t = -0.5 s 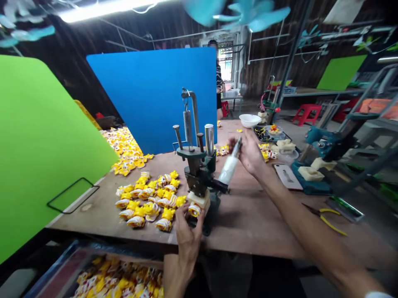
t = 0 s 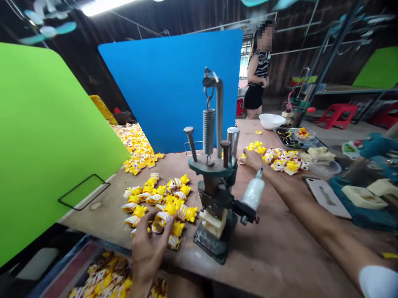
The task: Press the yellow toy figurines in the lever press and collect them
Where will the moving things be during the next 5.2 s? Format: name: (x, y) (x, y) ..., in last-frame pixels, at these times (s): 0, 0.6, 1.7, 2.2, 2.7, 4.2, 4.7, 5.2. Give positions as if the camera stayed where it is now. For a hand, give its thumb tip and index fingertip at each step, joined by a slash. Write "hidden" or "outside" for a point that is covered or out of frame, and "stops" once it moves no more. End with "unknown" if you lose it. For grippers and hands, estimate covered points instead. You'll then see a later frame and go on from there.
press lever with white sleeve: (254, 191) (254, 191) (244, 248) (253, 191) (253, 191) (231, 229) (249, 188) (249, 188)
yellow toy figurine: hidden (224, 275) hidden (201, 237) (162, 204) hidden hidden hidden
yellow toy figurine: hidden hidden hidden hidden hidden (206, 235) (171, 215) hidden
left hand: (174, 220)/(162, 214) (229, 293)/(217, 263) unknown
right hand: (242, 160)/(244, 156) (232, 292)/(223, 255) unknown

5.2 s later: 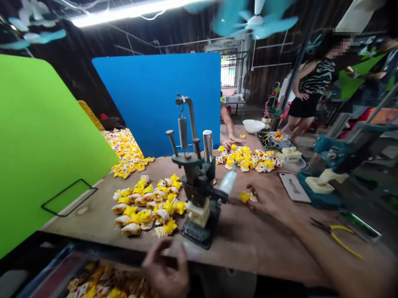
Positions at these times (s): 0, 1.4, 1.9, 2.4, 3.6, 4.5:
press lever with white sleeve: (228, 181) (217, 206) (228, 182) (228, 182) (228, 182) (209, 198)
yellow toy figurine: (247, 197) hidden (133, 222) hidden hidden hidden
yellow toy figurine: hidden hidden hidden (233, 210) (193, 226) (192, 227)
right hand: (245, 208)/(246, 196) (252, 125)/(237, 137) unknown

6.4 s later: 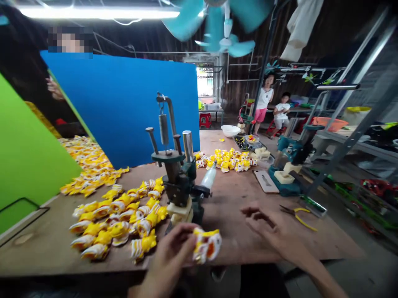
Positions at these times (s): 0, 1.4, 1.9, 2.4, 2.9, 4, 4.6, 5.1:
yellow toy figurine: (206, 245) (248, 223) (246, 232) (245, 242) (238, 238) (223, 235) (214, 241) (204, 231)
left hand: (194, 238)/(191, 233) (252, 237)/(242, 208) (244, 243)/(245, 211) (258, 270)/(244, 227) (240, 252)/(240, 227) (224, 251)/(231, 228) (219, 257)/(217, 231) (205, 245)/(213, 225)
right hand: (248, 220)/(243, 211) (259, 231)/(259, 226) (258, 241)/(250, 218) (255, 259)/(248, 232) (247, 261)/(243, 232) (226, 253)/(230, 225) (223, 261)/(219, 227) (205, 249)/(210, 219)

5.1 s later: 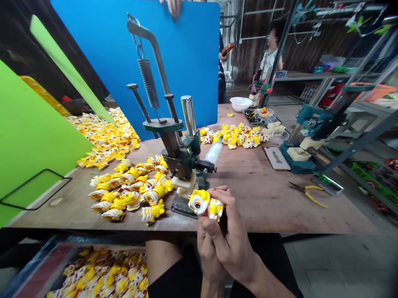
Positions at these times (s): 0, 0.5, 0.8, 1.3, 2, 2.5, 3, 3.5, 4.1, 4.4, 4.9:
yellow toy figurine: (205, 204) (218, 199) (225, 191) (248, 196) (247, 204) (245, 207) (247, 204) (246, 203) (240, 216) (240, 214) (236, 217)
left hand: (206, 216)/(215, 198) (217, 211)/(223, 197) (228, 201)/(227, 190) (253, 204)/(240, 188) (243, 221)/(246, 194) (245, 222)/(251, 198) (254, 217)/(242, 191) (246, 216)/(241, 190) (248, 220)/(243, 211) (245, 218)/(240, 210) (242, 217)/(240, 212)
right hand: (205, 221)/(211, 194) (218, 214)/(224, 194) (232, 202)/(230, 187) (251, 200)/(238, 200) (254, 215)/(251, 197) (253, 214)/(247, 202) (259, 206)/(253, 199) (261, 211)/(257, 204) (253, 214)/(251, 220) (253, 212)/(250, 217) (248, 217)/(245, 222)

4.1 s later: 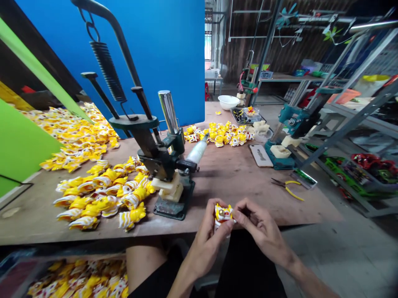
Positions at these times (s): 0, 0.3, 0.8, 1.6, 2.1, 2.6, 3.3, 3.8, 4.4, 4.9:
yellow toy figurine: (223, 216) (223, 215) (219, 217) (216, 207) (212, 190) (211, 196) (222, 198) (222, 201) stops
cream mould block: (261, 127) (261, 127) (261, 127) (261, 127) hidden hidden (221, 212) (223, 211) (228, 208) (228, 208)
left hand: (230, 220)/(227, 211) (227, 218)/(223, 210) (225, 217)/(224, 212) (220, 199)/(217, 194) (220, 195)/(212, 183) (217, 198)/(209, 188) (219, 193)/(216, 192) (225, 213)/(216, 199) (219, 202)/(217, 213) unknown
right hand: (235, 214)/(234, 219) (236, 211)/(233, 217) (231, 217)/(229, 222) (250, 174)/(254, 176) unknown

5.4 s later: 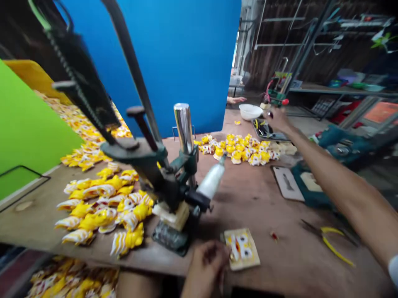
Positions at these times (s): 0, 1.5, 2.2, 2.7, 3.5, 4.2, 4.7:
yellow toy figurine: (240, 247) (242, 248) (238, 255) (239, 251) (241, 249) (243, 247) (237, 258)
small black-handled hammer: (274, 118) hidden outside outside (281, 287) (316, 249) (329, 272)
small red plastic piece: (274, 237) (274, 237) (274, 237) (274, 237) (274, 237) (274, 237) (263, 247)
left hand: (233, 247)/(229, 265) (245, 265)/(222, 223) (243, 274)/(238, 251) (241, 270)/(237, 251) (241, 268)/(226, 230) (242, 267)/(236, 243) (237, 274)/(234, 245)

